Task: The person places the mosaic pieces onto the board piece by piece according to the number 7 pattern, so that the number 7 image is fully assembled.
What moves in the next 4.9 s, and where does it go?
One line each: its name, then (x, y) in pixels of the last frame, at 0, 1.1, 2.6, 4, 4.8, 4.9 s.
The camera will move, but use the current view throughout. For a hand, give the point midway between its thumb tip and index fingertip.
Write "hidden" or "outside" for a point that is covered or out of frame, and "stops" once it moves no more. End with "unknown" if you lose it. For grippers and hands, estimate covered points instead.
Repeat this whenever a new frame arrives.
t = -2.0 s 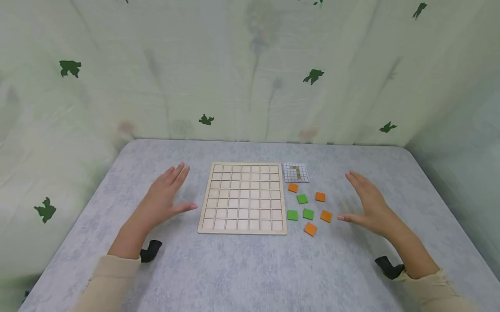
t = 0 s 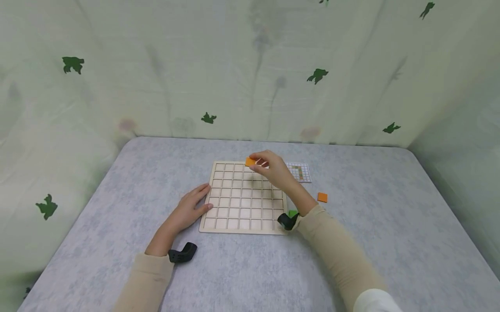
orange square tile: (251, 162) (237, 175) stops
green square tile: (305, 199) (305, 199) (303, 199) (248, 174) stops
right hand: (242, 162) (230, 172) (294, 198) (239, 172) (247, 163) (253, 161)

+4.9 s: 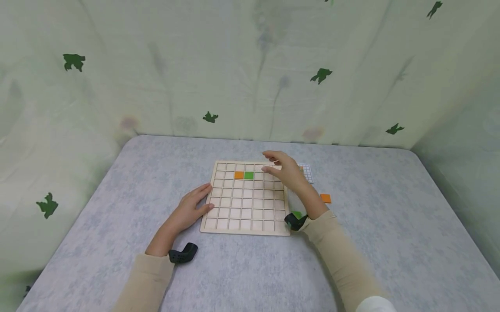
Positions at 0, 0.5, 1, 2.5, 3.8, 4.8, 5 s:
orange square tile: (297, 189) (297, 189) (297, 188) (258, 176) stops
green square tile: (297, 215) (297, 215) (297, 215) (297, 215) (297, 215) (271, 184) (263, 182)
right hand: (255, 161) (284, 178) (289, 189) (250, 175) (287, 211) (264, 184) (255, 182)

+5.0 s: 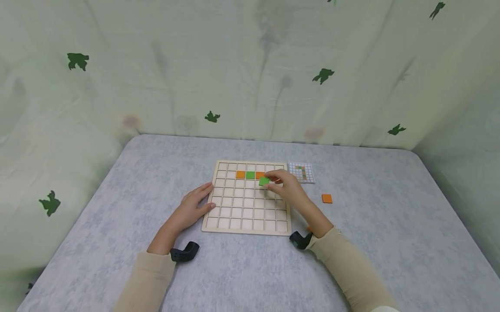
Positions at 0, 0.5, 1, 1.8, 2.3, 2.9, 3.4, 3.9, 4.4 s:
orange square tile: (327, 198) (327, 198) (327, 198) (327, 198) (327, 198) (326, 198) (296, 189) (264, 192) (260, 193)
right hand: (257, 181) (253, 184) (252, 184) (283, 178) (315, 194) (319, 198) (289, 190) (256, 191) (252, 193)

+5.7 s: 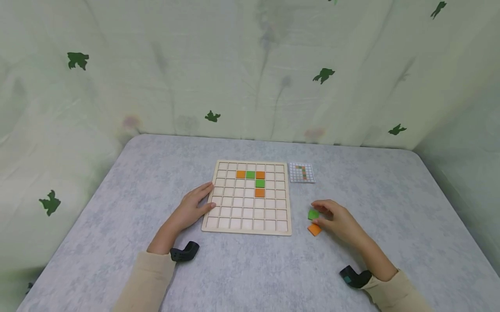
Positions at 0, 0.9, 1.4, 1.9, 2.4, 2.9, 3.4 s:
green square tile: (313, 214) (294, 199) (264, 201) (260, 203) stops
right hand: (304, 212) (286, 201) (255, 200) (251, 203) (271, 196) (302, 222) unknown

